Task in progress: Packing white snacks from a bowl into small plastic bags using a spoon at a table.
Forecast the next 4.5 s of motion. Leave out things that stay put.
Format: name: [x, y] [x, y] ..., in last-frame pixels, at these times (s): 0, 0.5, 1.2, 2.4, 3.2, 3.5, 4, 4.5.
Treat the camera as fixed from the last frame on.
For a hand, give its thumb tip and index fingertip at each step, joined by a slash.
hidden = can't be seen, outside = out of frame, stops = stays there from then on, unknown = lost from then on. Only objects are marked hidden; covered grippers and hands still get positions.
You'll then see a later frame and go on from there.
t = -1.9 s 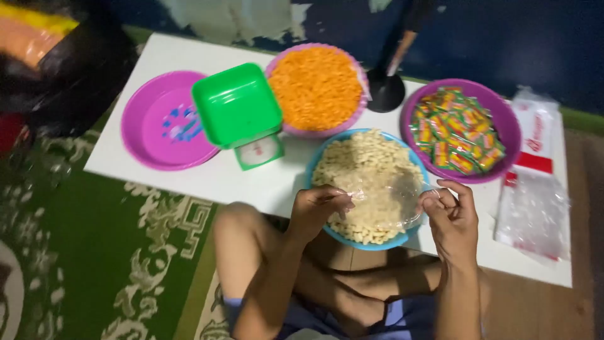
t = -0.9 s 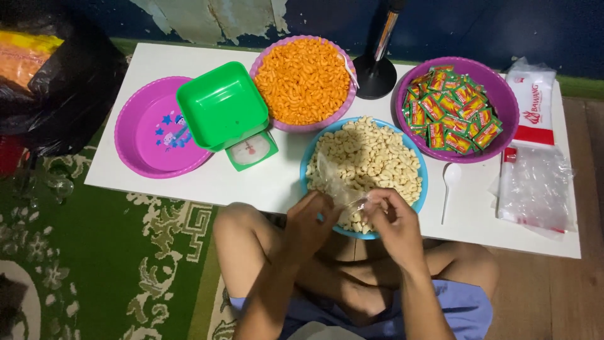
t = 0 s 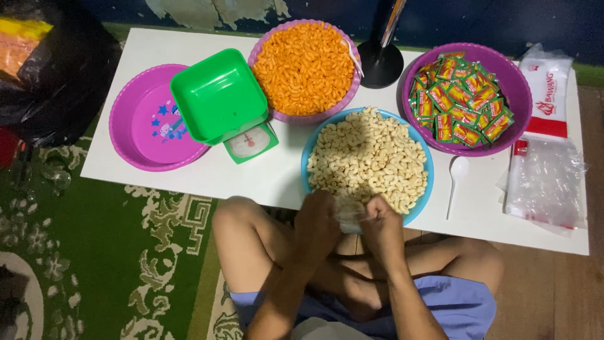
small clear plastic bag: [349, 213] [353, 205] [357, 206] [358, 212] [370, 220] [364, 224] [340, 209] [338, 203]
left hand: [332, 212]/[330, 207] [337, 204]/[334, 202] [343, 211]/[339, 200] [339, 212]/[336, 213] [355, 246]/[367, 230] [337, 242]/[345, 231] [317, 225]/[322, 215] [313, 215]/[322, 213]
right hand: [362, 209]/[372, 217] [366, 218]/[377, 209] [375, 218]/[372, 212] [375, 216]/[378, 214] [391, 235]/[387, 224] [418, 223]/[415, 229] [448, 189]/[452, 191] [470, 199]/[468, 196]

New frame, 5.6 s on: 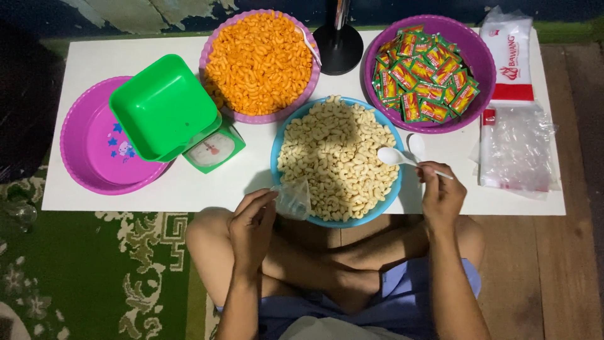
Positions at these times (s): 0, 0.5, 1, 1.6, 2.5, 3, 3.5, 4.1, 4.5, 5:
small clear plastic bag: [293, 199] [293, 202] [295, 192] [314, 187] [304, 188] [303, 187] [300, 187] [305, 185] [303, 185] [299, 188]
white plastic spoon: [411, 162] [400, 160] [409, 164] [340, 196] [408, 142] [407, 145] [408, 145] [364, 179] [326, 199] [414, 165]
left hand: [270, 204]/[277, 194] [269, 203]/[278, 193] [272, 194]/[281, 183] [295, 192]/[306, 174] [285, 196]/[292, 178] [282, 194]/[290, 178] [279, 194]/[288, 178] [286, 192]/[294, 173] [286, 193]/[292, 173] [281, 199]/[287, 178]
right hand: [428, 165]/[420, 166] [419, 162]/[408, 159] [439, 167]/[429, 166] [360, 210]/[349, 208] [428, 145]/[414, 143] [430, 146]/[417, 144] [431, 148]/[420, 144] [384, 176]/[378, 176] [343, 212]/[333, 204] [436, 173]/[424, 168]

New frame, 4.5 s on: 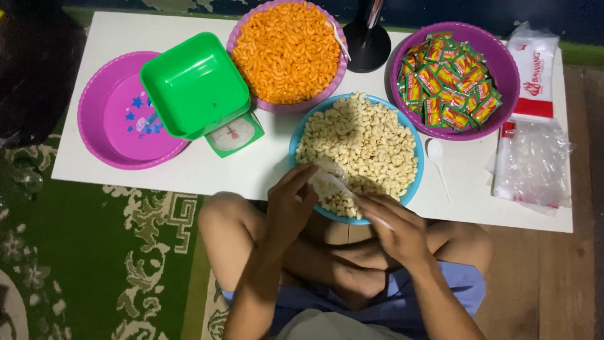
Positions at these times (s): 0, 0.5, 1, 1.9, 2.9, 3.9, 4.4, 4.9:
white plastic spoon: [351, 195] [436, 171] [437, 171] [367, 188] [435, 165] [441, 166] [444, 163] [381, 191]
right hand: [366, 210]/[357, 200] [458, 180]/[446, 175] [462, 176]/[450, 171] [374, 193]/[370, 192] [453, 170]/[441, 165] [462, 174]/[451, 168] [470, 174]/[459, 168] [392, 194]/[380, 193]

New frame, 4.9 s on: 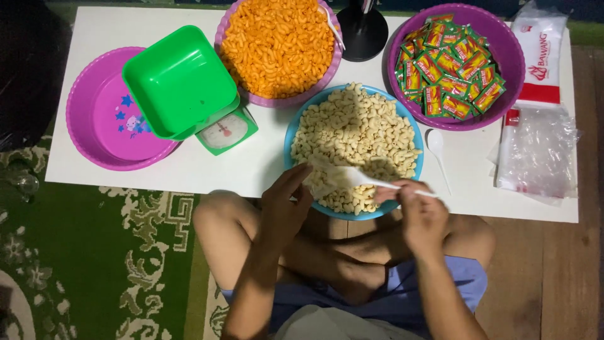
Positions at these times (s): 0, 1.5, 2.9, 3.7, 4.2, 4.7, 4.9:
small clear plastic bag: [321, 179] [317, 181] [315, 177] [307, 177] stops
white plastic spoon: [379, 183] [437, 166] [328, 194] [433, 142] [433, 146] [436, 151] [438, 157]
left hand: [304, 187]/[310, 167] [298, 191]/[305, 169] [298, 185]/[304, 163] [288, 188]/[292, 166] stops
right hand: [391, 186]/[379, 185] [463, 172]/[451, 168] [344, 203]/[331, 199] [453, 155]/[442, 148] [455, 152]/[442, 147] [464, 156]/[451, 153] [468, 163]/[455, 159]

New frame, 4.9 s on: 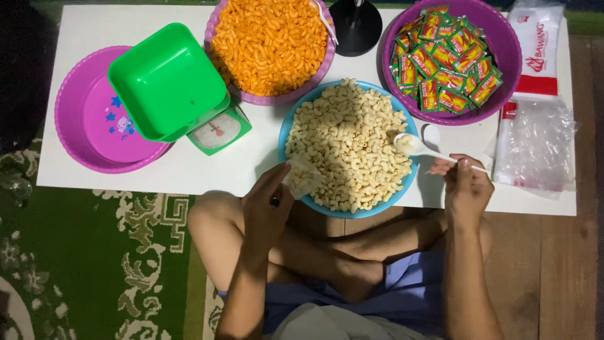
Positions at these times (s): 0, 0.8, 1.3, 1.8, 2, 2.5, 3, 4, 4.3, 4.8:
small clear plastic bag: [302, 177] [303, 180] [301, 179] [301, 177] [301, 178] [301, 178] [303, 178] [289, 181] stops
white plastic spoon: [434, 154] [373, 192] [426, 150] [436, 151] [435, 153] [432, 150] [339, 184] [427, 161] [429, 158] [438, 161]
left hand: [283, 187]/[289, 164] [286, 191]/[288, 168] [282, 191]/[285, 168] [282, 189]/[285, 167] [282, 189]/[286, 167] [283, 188]/[286, 166] [288, 188]/[290, 165] [275, 190]/[276, 168] stops
right hand: [464, 159]/[452, 155] [398, 213]/[382, 217] [444, 156]/[430, 152] [460, 160]/[447, 156] [460, 160]/[448, 156] [458, 159]/[446, 153] [358, 193]/[353, 193] [443, 169]/[431, 164] [449, 163]/[435, 158] [462, 166]/[450, 162]

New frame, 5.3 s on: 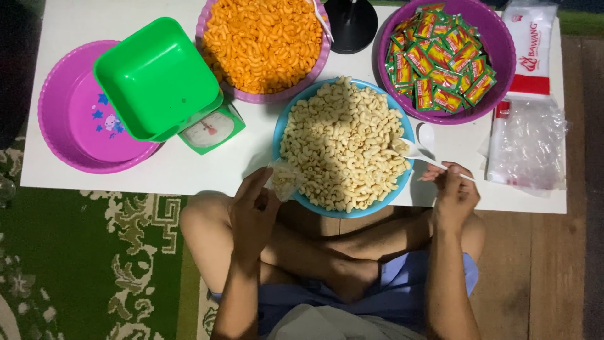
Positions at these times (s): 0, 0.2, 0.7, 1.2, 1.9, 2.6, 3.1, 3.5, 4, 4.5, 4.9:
white plastic spoon: [429, 161] [430, 162] [332, 182] [373, 180] [416, 160] [353, 183] [404, 167] [423, 171] [424, 167] [420, 166] [428, 161]
right hand: [457, 166]/[444, 163] [460, 169]/[447, 165] [353, 181]/[349, 201] [404, 205]/[376, 199] [440, 168]/[427, 161] [366, 186]/[360, 186] [433, 191]/[415, 182] [442, 179]/[432, 174] [446, 175]/[433, 170] [444, 171]/[430, 168] [459, 168]/[446, 163]

